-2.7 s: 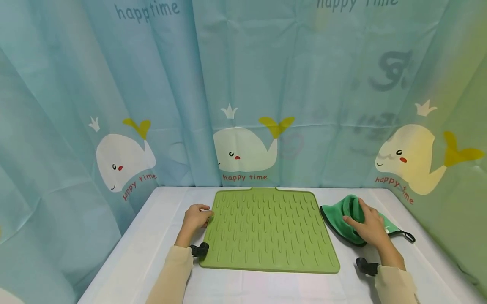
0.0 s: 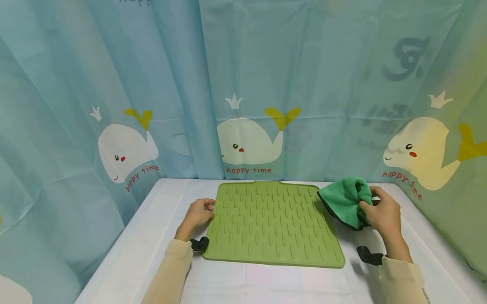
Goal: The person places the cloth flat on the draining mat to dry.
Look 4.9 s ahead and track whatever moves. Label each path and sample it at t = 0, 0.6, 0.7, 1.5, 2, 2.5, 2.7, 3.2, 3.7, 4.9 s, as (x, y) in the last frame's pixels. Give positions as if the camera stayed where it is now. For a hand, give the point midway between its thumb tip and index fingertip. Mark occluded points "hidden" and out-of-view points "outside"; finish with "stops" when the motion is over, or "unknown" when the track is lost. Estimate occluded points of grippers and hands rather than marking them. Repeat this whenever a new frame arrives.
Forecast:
green cloth with black trim: (348, 202) (333, 195) (326, 195) (297, 201) (290, 201) (282, 190) (278, 190) (267, 200) (265, 206) (269, 206)
left hand: (212, 209) (213, 209) (213, 209) (212, 209) (213, 209) (213, 209) (213, 209) (213, 209) (213, 209) (249, 223)
right hand: (365, 196) (350, 191) (344, 190) (314, 195) (306, 196) (297, 189) (292, 188) (279, 196) (272, 206) (301, 210)

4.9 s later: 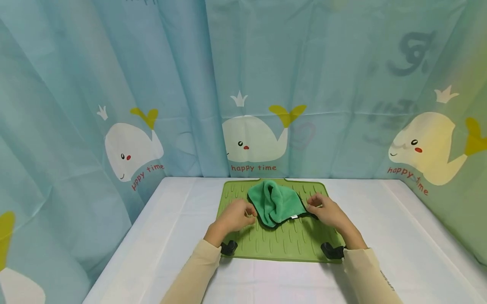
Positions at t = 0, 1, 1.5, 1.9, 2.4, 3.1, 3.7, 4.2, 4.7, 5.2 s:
left hand: (256, 220) (262, 225) (248, 217) (238, 214) (236, 215) (240, 219) (236, 213) (235, 215) stops
right hand: (307, 207) (310, 216) (323, 209) (332, 206) (336, 203) (291, 218) (306, 197) (308, 196) (313, 219) (318, 214)

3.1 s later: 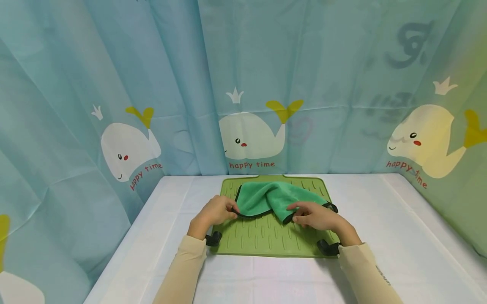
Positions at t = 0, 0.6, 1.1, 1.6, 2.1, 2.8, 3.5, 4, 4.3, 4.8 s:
green cloth with black trim: (279, 200) (275, 196) (274, 200) (274, 201) (274, 200) (280, 209) (281, 214) (281, 215) (282, 216) (283, 219)
left hand: (238, 217) (234, 211) (233, 213) (229, 217) (229, 213) (229, 221) (235, 219) (230, 222) (229, 226) (230, 231)
right hand: (290, 215) (305, 193) (307, 192) (311, 215) (317, 210) (329, 229) (329, 235) (332, 236) (335, 236) (335, 241)

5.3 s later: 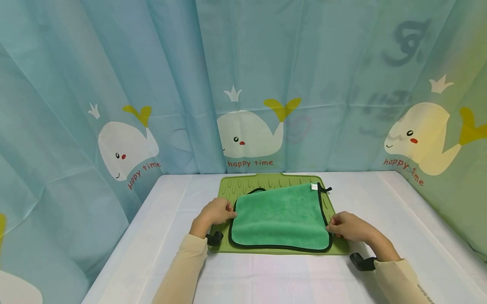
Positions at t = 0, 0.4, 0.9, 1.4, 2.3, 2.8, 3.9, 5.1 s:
left hand: (232, 217) (230, 217) (232, 220) (235, 211) (247, 207) (256, 191) (255, 192) (246, 180)
right hand: (330, 233) (331, 233) (330, 233) (322, 225) (316, 223) (316, 224) (321, 194) (316, 174)

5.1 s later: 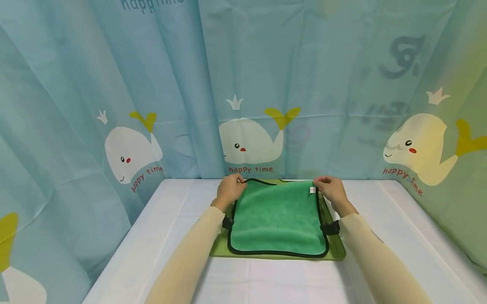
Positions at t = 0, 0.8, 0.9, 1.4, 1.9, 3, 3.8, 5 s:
left hand: (246, 185) (239, 186) (238, 185) (236, 184) (237, 184) (243, 206) (244, 250) (243, 242)
right hand: (314, 181) (312, 190) (312, 188) (312, 184) (312, 187) (308, 205) (312, 253) (315, 249)

